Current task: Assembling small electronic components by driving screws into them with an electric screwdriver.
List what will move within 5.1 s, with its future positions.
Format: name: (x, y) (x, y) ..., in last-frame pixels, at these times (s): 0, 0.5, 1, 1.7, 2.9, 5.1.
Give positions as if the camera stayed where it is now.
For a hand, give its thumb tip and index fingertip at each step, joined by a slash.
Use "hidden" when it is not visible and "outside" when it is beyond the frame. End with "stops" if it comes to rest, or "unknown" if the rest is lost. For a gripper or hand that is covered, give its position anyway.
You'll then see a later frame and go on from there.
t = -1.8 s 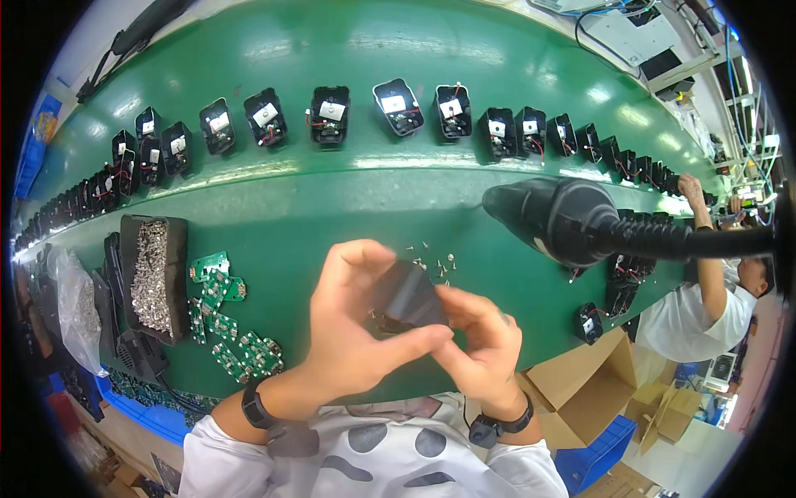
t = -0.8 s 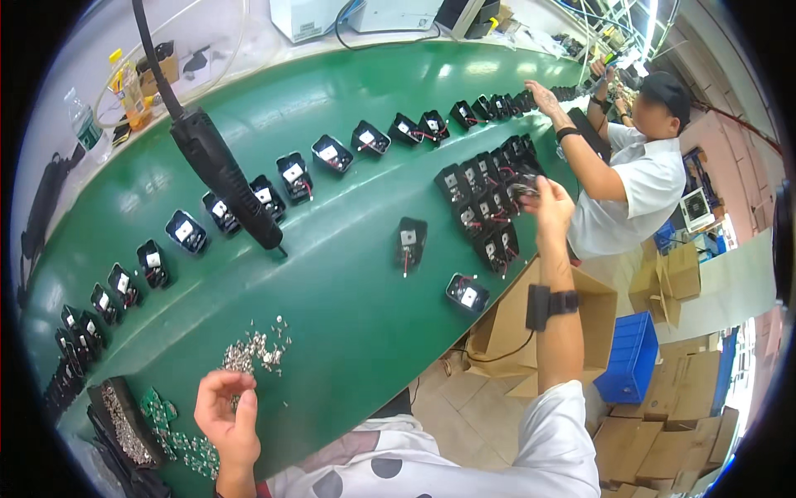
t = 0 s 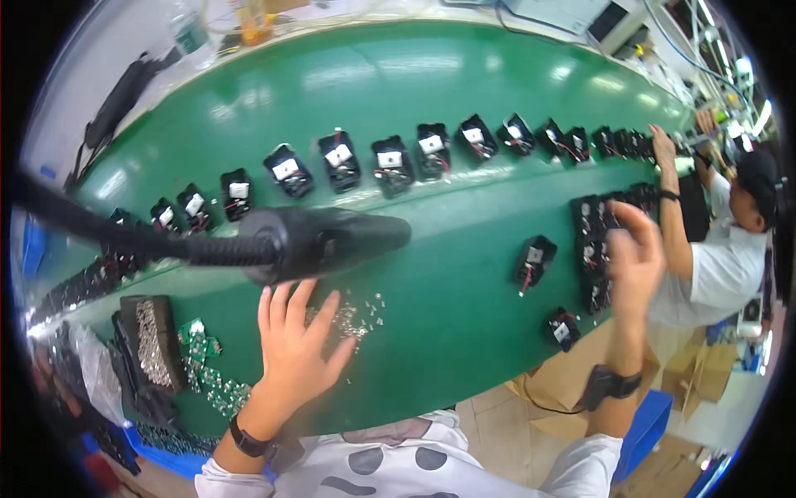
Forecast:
black electric screwdriver: (321, 242) (435, 184) (421, 346) (414, 334) (372, 101) (519, 337)
black housing with metal plate: (289, 171) (289, 171) (289, 171) (289, 171) (269, 178) (274, 182)
left hand: (343, 340)/(336, 305) (325, 337)/(320, 329) (278, 322)/(286, 307) (275, 320)/(293, 310) (299, 210)/(278, 158) (357, 302)/(354, 295)
right hand: (614, 237)/(623, 211) (362, 237)/(373, 142) (336, 452)/(369, 355) (294, 446)/(414, 119) (276, 121)/(275, 71) (475, 435)/(550, 349)

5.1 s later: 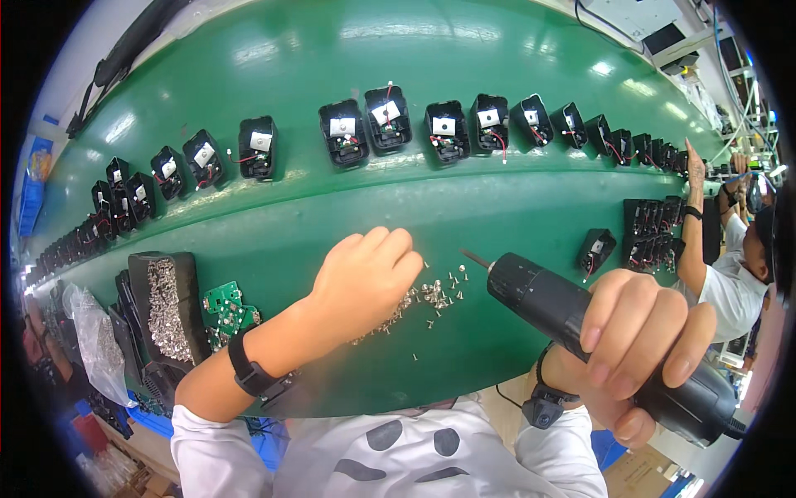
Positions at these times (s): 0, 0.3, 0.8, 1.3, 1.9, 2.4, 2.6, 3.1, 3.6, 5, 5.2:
black electric screwdriver: (603, 342) (582, 345) (577, 332) (581, 318) (577, 316) (574, 316) (572, 317) (573, 313) (586, 280) (388, 65) (332, 84)
black housing with metal plate: (343, 133) (343, 133) (343, 133) (343, 133) (343, 133) (343, 133) (343, 133) (343, 133) hidden (336, 130) (322, 136)
left hand: (405, 272)/(405, 265) (415, 262)/(416, 253) (400, 241)/(400, 274) (419, 229)/(423, 265) (393, 216)/(433, 248) (394, 212)/(434, 241) (394, 217)/(430, 247) (396, 226)/(445, 242) (359, 110)/(345, 77) (348, 157)/(347, 112) (343, 154)/(338, 114)
right hand: (605, 442)/(674, 374) (605, 457)/(671, 384) (626, 442)/(687, 371) (624, 415)/(681, 345) (615, 421)/(679, 355) (618, 429)/(674, 380) (596, 429)/(667, 365) (571, 428)/(652, 359) (624, 391)/(681, 298) (329, 121)/(332, 49) (299, 144)/(290, 81)

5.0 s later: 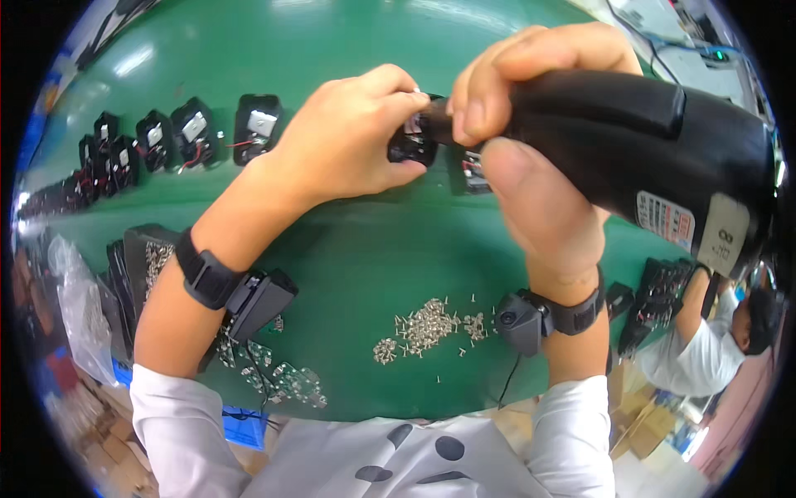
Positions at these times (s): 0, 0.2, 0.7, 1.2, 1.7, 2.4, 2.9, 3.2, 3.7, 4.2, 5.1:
black electric screwdriver: (597, 143) (519, 140) (575, 259) (621, 356) (646, 348) (645, 340) (645, 342) (645, 343) (645, 344) (650, 345) (652, 347)
black housing with metal plate: (410, 131) (388, 135) (389, 135) (309, 172) stops
green circuit board: hidden hidden hidden hidden hidden hidden (307, 368) (302, 349) (305, 315) (304, 281) (285, 187)
left hand: (405, 156)/(420, 103) (400, 151)/(406, 101) (405, 156)/(406, 102) (262, 350)/(243, 315) (276, 356)/(270, 334) (253, 358)/(257, 352) (279, 322)/(262, 270) (278, 312)/(271, 264) (269, 284)/(263, 244) (251, 242)/(247, 215) (239, 173)/(234, 112)
right hand: (463, 172)/(504, 53) (408, 196)/(417, 79) (512, 279)/(576, 144) (614, 380)/(644, 317) (635, 363)/(656, 299) (632, 353)/(652, 291) (637, 354)/(657, 292) (637, 356)/(657, 293) (633, 359)/(653, 294) (638, 360)/(656, 295) (640, 364)/(656, 296)

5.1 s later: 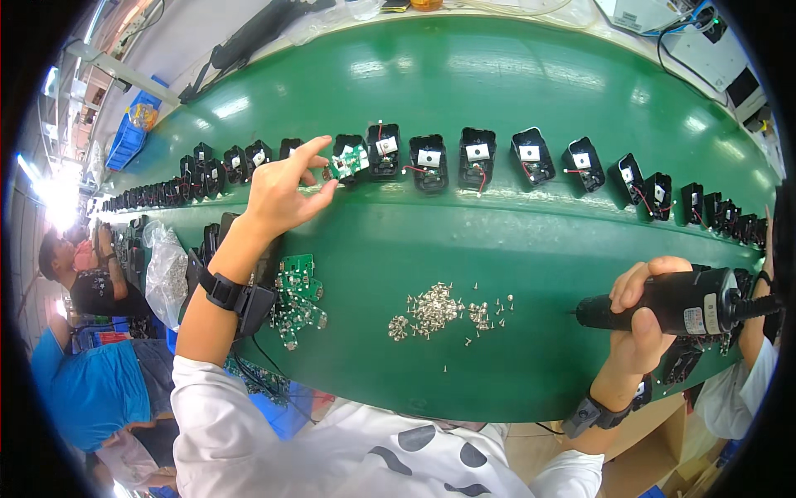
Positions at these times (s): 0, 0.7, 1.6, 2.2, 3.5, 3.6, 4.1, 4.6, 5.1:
green circuit board: (348, 162) (309, 175) stops
green circuit board: hidden hidden (346, 139) (341, 136) (331, 122) (337, 123) (349, 133) stops
left hand: (328, 182)/(327, 139) (300, 309)/(298, 271) (331, 144)/(351, 121) (358, 143)/(350, 131) (338, 126)/(343, 98) (343, 136)/(352, 104) (340, 129)/(340, 120) (337, 139)/(340, 117) (336, 150)/(337, 132)

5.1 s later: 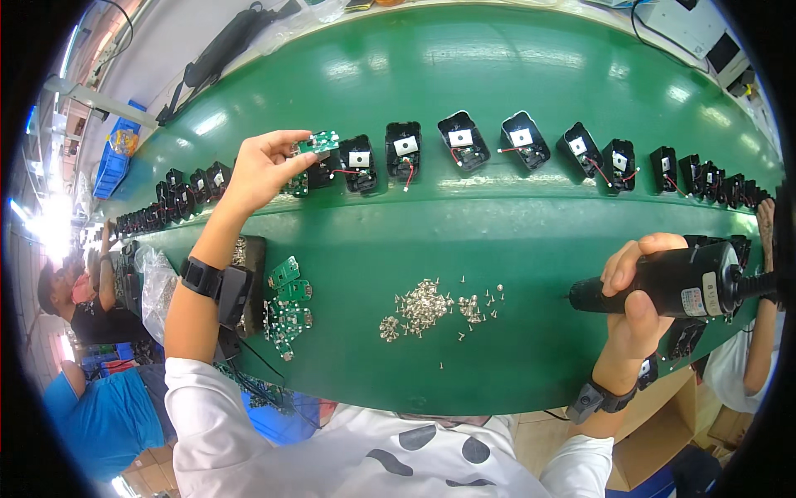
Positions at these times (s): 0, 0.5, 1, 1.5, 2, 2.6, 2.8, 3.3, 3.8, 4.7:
black electric screwdriver: (657, 284) (655, 278) (653, 277) (613, 302) (631, 287) (592, 487) outside (497, 480) (322, 322) (296, 110)
black housing with metal plate and red wire: (358, 163) (358, 163) (366, 160) (348, 161) (348, 161) (348, 161) (348, 161) (348, 161) (348, 161) (338, 164)
green circuit board: (317, 143) (315, 154) (309, 157) (303, 161) stops
left hand: (309, 156)/(309, 138) (298, 170)/(293, 137) (362, 189)/(370, 119) (458, 336)/(446, 282) (440, 305)/(432, 305) (441, 286)/(458, 287) (413, 296)/(435, 305) (377, 296)/(402, 305) (329, 239)/(349, 257) (344, 189)/(336, 134)
right hand: (631, 297)/(651, 234) (641, 288)/(653, 225) (637, 278)/(655, 221) (545, 316)/(567, 263) (585, 285)/(617, 239) outside/(634, 461) outside outside (311, 411)/(334, 345) (288, 141)/(298, 69)

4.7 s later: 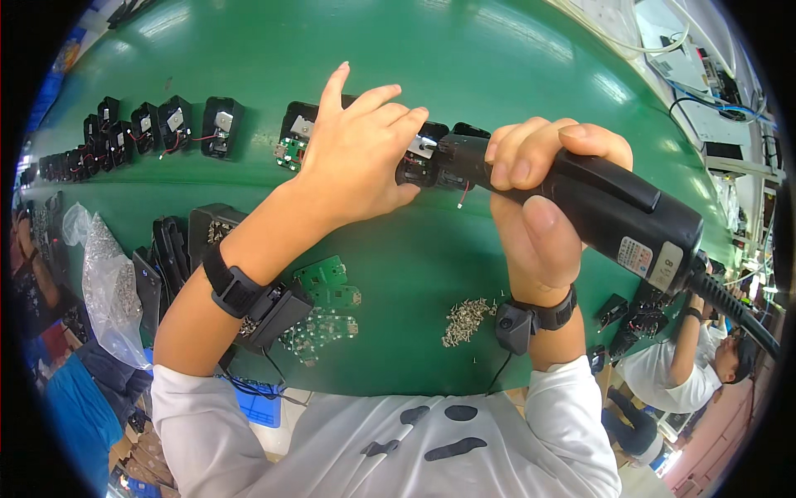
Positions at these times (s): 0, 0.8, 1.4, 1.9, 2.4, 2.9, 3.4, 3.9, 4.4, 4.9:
black electric screwdriver: (572, 193) (546, 184) (539, 167) (620, 355) (611, 379) (597, 390) (612, 376) (625, 233) (600, 199) (581, 154)
left hand: (406, 179)/(420, 113) (405, 173)/(417, 117) (405, 174)/(411, 118) (439, 318)/(456, 299) (451, 308)/(451, 301) (441, 270)/(456, 278) (447, 269)/(455, 287) (433, 179)/(454, 120) (437, 182)/(448, 130) (431, 178)/(434, 129)
right hand: (521, 204)/(582, 126) (477, 179)/(516, 129) (453, 168)/(478, 126) (598, 381)/(643, 333) (588, 414)/(635, 382) (586, 447)/(639, 426) (595, 428)/(654, 394) (591, 237)/(641, 169) (553, 197)/(605, 131) (550, 171)/(559, 102)

